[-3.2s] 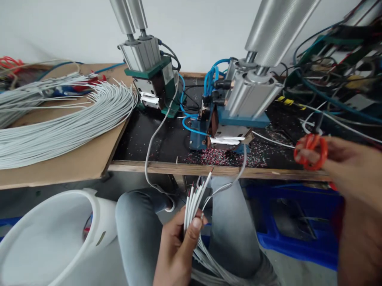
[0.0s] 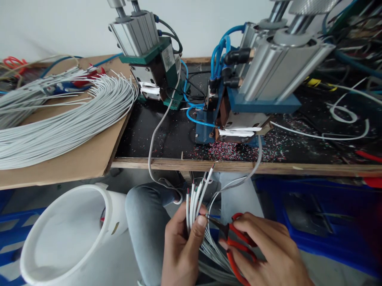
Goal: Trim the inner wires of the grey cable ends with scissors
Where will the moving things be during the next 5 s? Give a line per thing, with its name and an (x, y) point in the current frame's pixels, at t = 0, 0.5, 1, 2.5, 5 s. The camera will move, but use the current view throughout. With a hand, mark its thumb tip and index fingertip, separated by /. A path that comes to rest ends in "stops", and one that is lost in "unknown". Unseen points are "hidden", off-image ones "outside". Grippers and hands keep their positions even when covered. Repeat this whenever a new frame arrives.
orange-handled scissors: (235, 241) (234, 241) (233, 240) (230, 228) (233, 233)
right hand: (229, 236)/(236, 237) (229, 235)/(235, 239) (226, 236)/(232, 238) (225, 224)/(228, 224) (231, 228)/(233, 234)

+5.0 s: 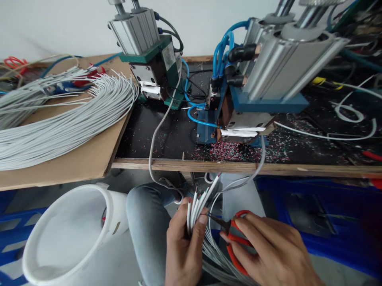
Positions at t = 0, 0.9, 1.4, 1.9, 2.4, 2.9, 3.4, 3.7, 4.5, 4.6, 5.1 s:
orange-handled scissors: (235, 237) (231, 235) (232, 237) (231, 239) (246, 236) (244, 235) (238, 238) (240, 238) (238, 239) (238, 240) (247, 231)
bundle of grey cables: (195, 218) (192, 214) (192, 214) (193, 215) (200, 219) (204, 221) stops
left hand: (205, 212)/(206, 212) (201, 210)/(204, 214) (201, 210)/(204, 212) (201, 211)/(206, 210) (212, 215)/(214, 219) (217, 217)/(220, 219) (216, 216)/(219, 216) (215, 216)/(219, 220) (217, 217)/(221, 220) stops
right hand: (233, 231)/(235, 237) (229, 232)/(232, 234) (226, 232)/(231, 236) (230, 234)/(233, 245) (225, 242)/(228, 233) (222, 226)/(222, 226) (231, 232)/(220, 222) (228, 231)/(221, 222) (228, 229)/(221, 221) (227, 229)/(220, 221) (230, 223)/(227, 220)

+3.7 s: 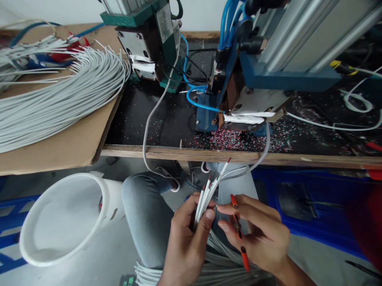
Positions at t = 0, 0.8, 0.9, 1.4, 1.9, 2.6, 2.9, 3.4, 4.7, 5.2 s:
orange-handled scissors: (238, 227) (237, 228) (236, 229) (246, 220) (240, 228) (231, 233) (230, 233) (231, 233) (235, 222) (234, 224)
left hand: (214, 205)/(217, 209) (216, 206)/(219, 209) (216, 207)/(220, 212) (215, 206)/(220, 210) (212, 209)/(217, 211) (205, 209)/(208, 206) (205, 208)/(207, 204) (205, 211)/(210, 207) (210, 207)/(216, 207) (209, 207)/(212, 211)
right hand: (225, 219)/(219, 212) (226, 218)/(219, 211) (225, 218)/(218, 210) (228, 212)/(226, 210) (221, 221)/(227, 217) (223, 228)/(230, 228) (222, 228)/(229, 228) (222, 229)/(229, 231) (229, 220)/(235, 218) (227, 223)/(234, 219)

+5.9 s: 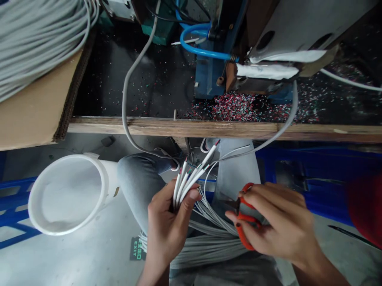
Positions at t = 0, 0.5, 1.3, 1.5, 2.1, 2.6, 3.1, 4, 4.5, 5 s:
orange-handled scissors: (244, 214) (230, 214) (230, 213) (230, 213) (229, 215) (228, 212) (307, 195) (226, 221) (361, 172) (377, 87)
bundle of grey cables: (181, 195) (185, 196) (185, 196) (185, 197) (186, 197) (193, 199) (176, 204) (184, 203) (166, 190) (187, 204)
left hand: (197, 189)/(199, 196) (198, 195)/(200, 195) (200, 194)/(202, 198) (199, 193)/(201, 199) (201, 196)/(200, 201) (204, 196)/(208, 203) (186, 194)/(187, 196) (200, 195)/(201, 206) (185, 188)/(179, 186) (199, 210)/(201, 194)
right hand: (231, 207)/(241, 207) (220, 211)/(229, 211) (221, 209)/(230, 209) (221, 209)/(229, 210) (219, 211)/(231, 215) (222, 204)/(227, 209) (284, 182)/(283, 190) (215, 217)/(228, 220) (338, 158)/(349, 161) (361, 128)/(350, 110)

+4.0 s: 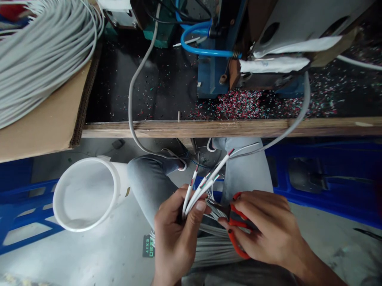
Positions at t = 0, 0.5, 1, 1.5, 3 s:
orange-handled scissors: (235, 222) outside outside stops
bundle of grey cables: (192, 204) (174, 191) (194, 205) (203, 194) (221, 204)
left hand: (207, 196)/(208, 207) (192, 189)/(186, 186) (206, 211)/(208, 195) (217, 199)/(220, 201) (240, 203)/(236, 209)
right hand: (223, 218)/(237, 221) (361, 155)/(375, 158) outside/(374, 100) (297, 200)/(253, 199) (235, 215)/(231, 225)

